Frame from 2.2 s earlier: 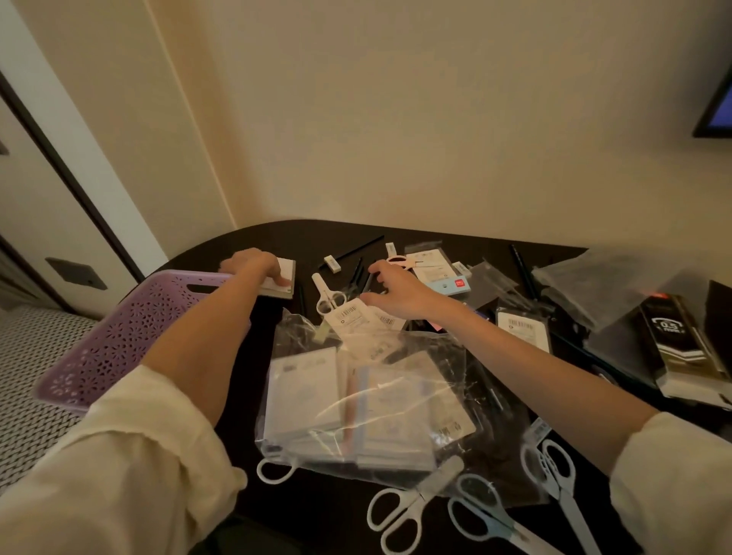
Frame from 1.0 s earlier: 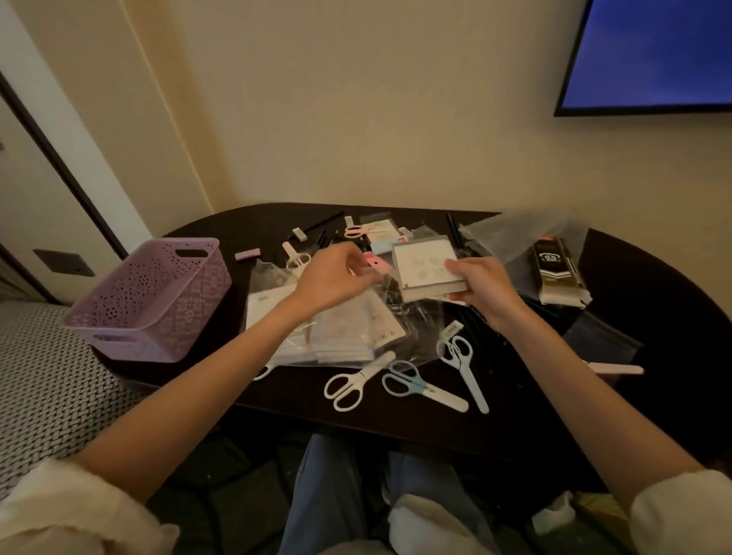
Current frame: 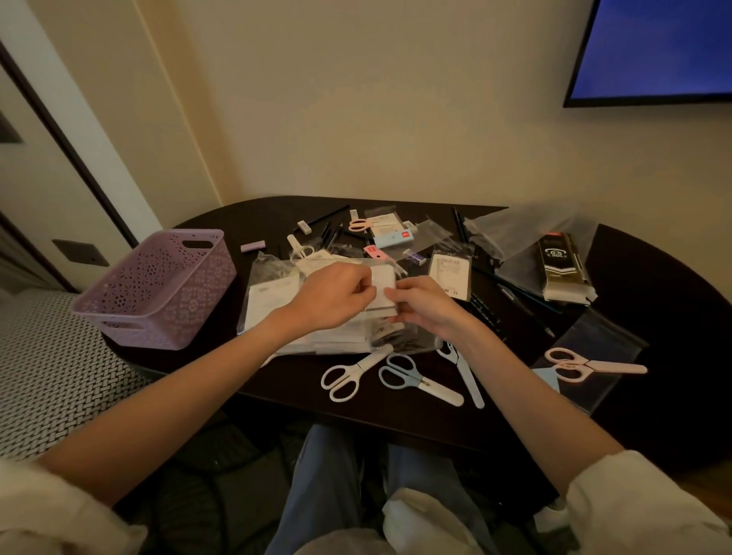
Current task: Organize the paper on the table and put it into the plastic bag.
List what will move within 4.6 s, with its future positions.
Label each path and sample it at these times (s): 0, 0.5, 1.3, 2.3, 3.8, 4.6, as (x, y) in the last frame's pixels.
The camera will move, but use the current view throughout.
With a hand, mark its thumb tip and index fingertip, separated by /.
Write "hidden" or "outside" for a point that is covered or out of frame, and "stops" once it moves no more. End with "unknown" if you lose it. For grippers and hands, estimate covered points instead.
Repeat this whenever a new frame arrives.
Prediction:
white square notepad with gray edge: (374, 287) (357, 293) (328, 303) stops
left hand: (374, 283)/(363, 295) (373, 279)/(364, 295) (365, 318)/(369, 308) (389, 328)/(389, 344) (355, 334)/(291, 300) (290, 285)/(273, 301)
right hand: (382, 294)/(377, 296) (360, 319)/(359, 301) (425, 296)/(437, 291) (423, 260)/(411, 266) (360, 274)/(376, 268) (357, 268)/(362, 271)

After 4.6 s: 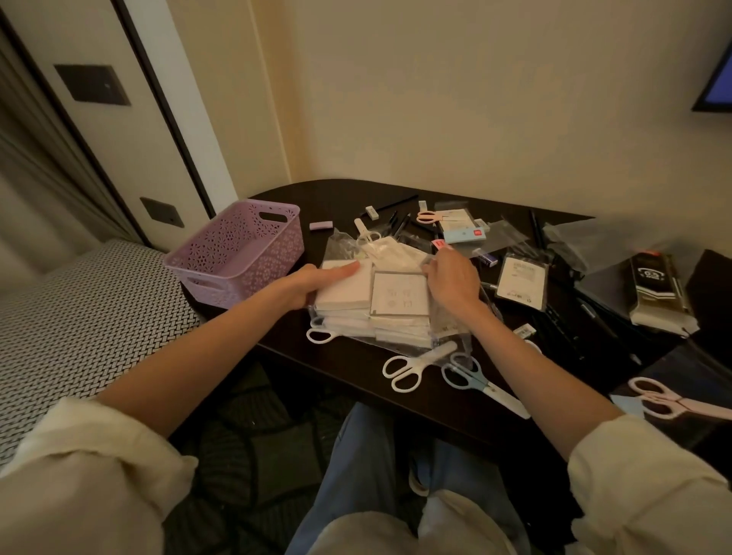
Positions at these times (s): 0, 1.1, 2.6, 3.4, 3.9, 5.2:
clear plastic bag of notepads: (380, 298) (383, 297) (384, 284) (386, 290) (382, 290) (338, 224)
left hand: (365, 268)/(339, 282) (355, 268)/(336, 279) (479, 325)/(442, 309) (408, 318)/(412, 329) (399, 322)/(379, 302) (323, 223)/(306, 208)
right hand: (428, 260)/(432, 265) (435, 266)/(457, 252) (466, 277)/(456, 270) (458, 268)/(458, 276) (431, 274)/(435, 280) (407, 229)/(397, 232)

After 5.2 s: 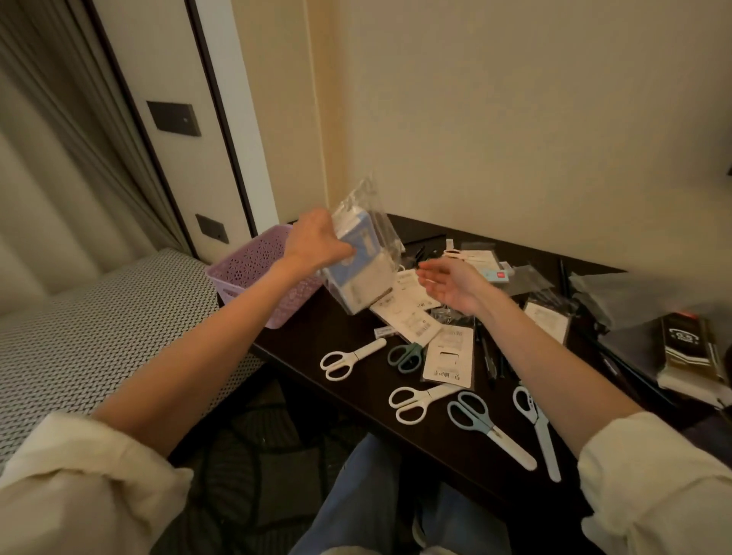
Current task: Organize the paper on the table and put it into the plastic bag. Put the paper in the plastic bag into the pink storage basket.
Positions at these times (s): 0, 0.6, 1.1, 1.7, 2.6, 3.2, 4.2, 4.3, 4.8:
clear plastic bag of notepads: (361, 254) (308, 197) (250, 215) (250, 244) (261, 247) (260, 254) (259, 257) stops
left hand: (347, 253)/(333, 238) (286, 195)/(269, 191) (247, 244)/(225, 233) (248, 272)/(219, 256) (258, 274)/(234, 253) (236, 240)/(171, 220) (212, 248)/(222, 257) (215, 250)/(217, 254) (245, 258)/(238, 249)
right hand: (426, 265)/(417, 267) (347, 222)/(344, 203) (292, 210)/(285, 187) (290, 244)/(278, 224) (297, 250)/(290, 230) (293, 258)/(303, 216) (284, 256)/(279, 223) (284, 254)/(279, 225) (285, 253)/(278, 233)

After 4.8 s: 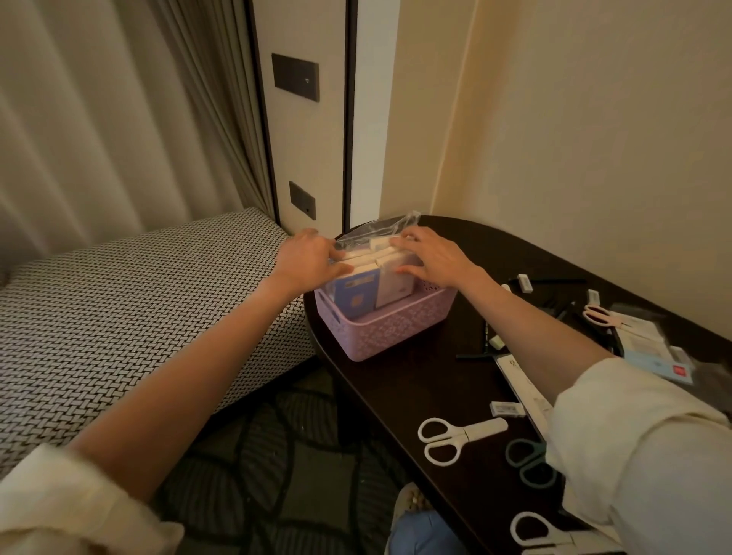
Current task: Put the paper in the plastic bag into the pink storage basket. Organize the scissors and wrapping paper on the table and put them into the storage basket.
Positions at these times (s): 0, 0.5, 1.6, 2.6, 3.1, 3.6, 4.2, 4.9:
white scissors: (461, 436) (461, 436) (461, 436) (544, 447) (696, 490) outside outside (629, 496)
clear scissors wrapper with white barcode card: (601, 498) (601, 498) (601, 498) (601, 498) (601, 498) (631, 472) (725, 477) (696, 509)
left hand: (353, 266)/(345, 252) (351, 264)/(351, 239) (530, 419)/(529, 400) (561, 428)/(551, 419) (624, 409)/(617, 398) (643, 401)/(636, 401) (720, 380)/(726, 378) (681, 415)/(704, 400)
right hand: (396, 268)/(391, 240) (428, 256)/(422, 232) (642, 481)/(634, 436) (582, 472)/(577, 453) (714, 525)/(710, 515) outside outside (668, 497)/(657, 489)

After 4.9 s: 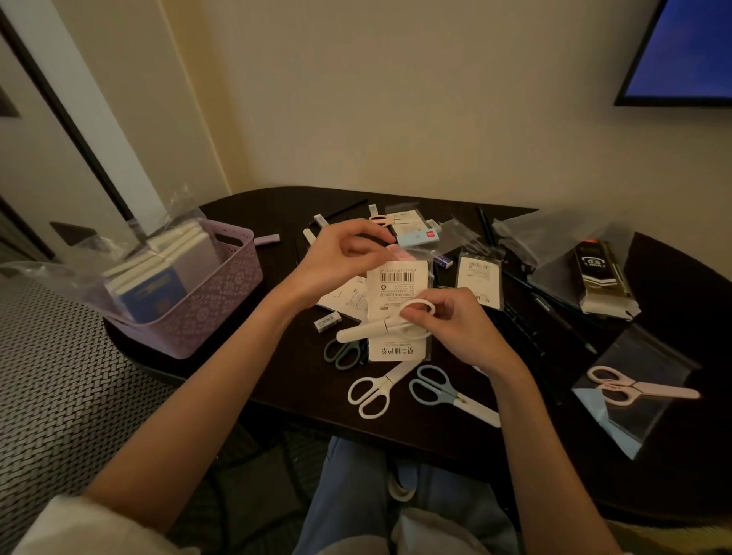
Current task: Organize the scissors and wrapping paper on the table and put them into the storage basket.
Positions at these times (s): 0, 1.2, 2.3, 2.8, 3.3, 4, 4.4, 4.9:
white scissors: (389, 325) (420, 275) (395, 268) (385, 278) hidden hidden hidden hidden
clear scissors wrapper with white barcode card: (397, 307) (367, 312) (387, 311) (385, 307) (366, 294) (328, 317) (326, 320) (337, 319)
left hand: (386, 256)/(393, 240) (366, 282)/(373, 274) (385, 288)/(391, 259) (383, 285)/(389, 254) (359, 271)/(360, 245) (316, 278)/(298, 259) (313, 277)/(316, 264) (307, 275)/(325, 272)
right hand: (402, 311)/(394, 310) (439, 261)/(430, 262) (385, 249)/(388, 237) (387, 271)/(384, 263) (404, 247)/(393, 242) (350, 272)/(348, 257) (352, 273)/(349, 256) (367, 269)/(354, 268)

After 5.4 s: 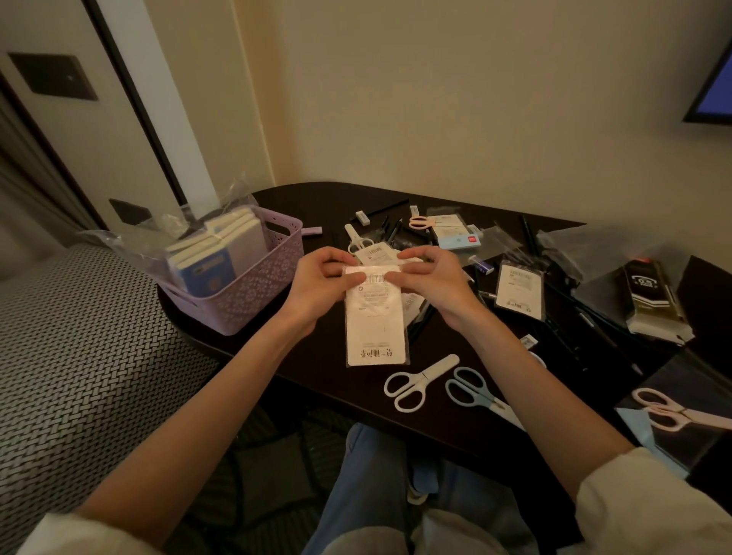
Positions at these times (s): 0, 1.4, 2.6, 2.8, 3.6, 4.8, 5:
clear scissors wrapper with white barcode card: (375, 315) (261, 243) hidden hidden hidden hidden hidden
green-handled scissors with white cap: (390, 335) (390, 335) (390, 335) (390, 335) (395, 334) (467, 324) (480, 326)
left hand: (361, 275)/(355, 261) (260, 228)/(253, 246) (289, 224)/(300, 220) (345, 274)/(350, 266) (382, 340)/(375, 337) (399, 308)/(408, 280) (382, 318)/(416, 271)
right hand: (388, 277)/(396, 258) (293, 247)/(281, 229) (365, 264)/(356, 251) (398, 290)/(389, 276) (429, 328)/(424, 308) (471, 316)/(458, 319) (485, 317)/(469, 320)

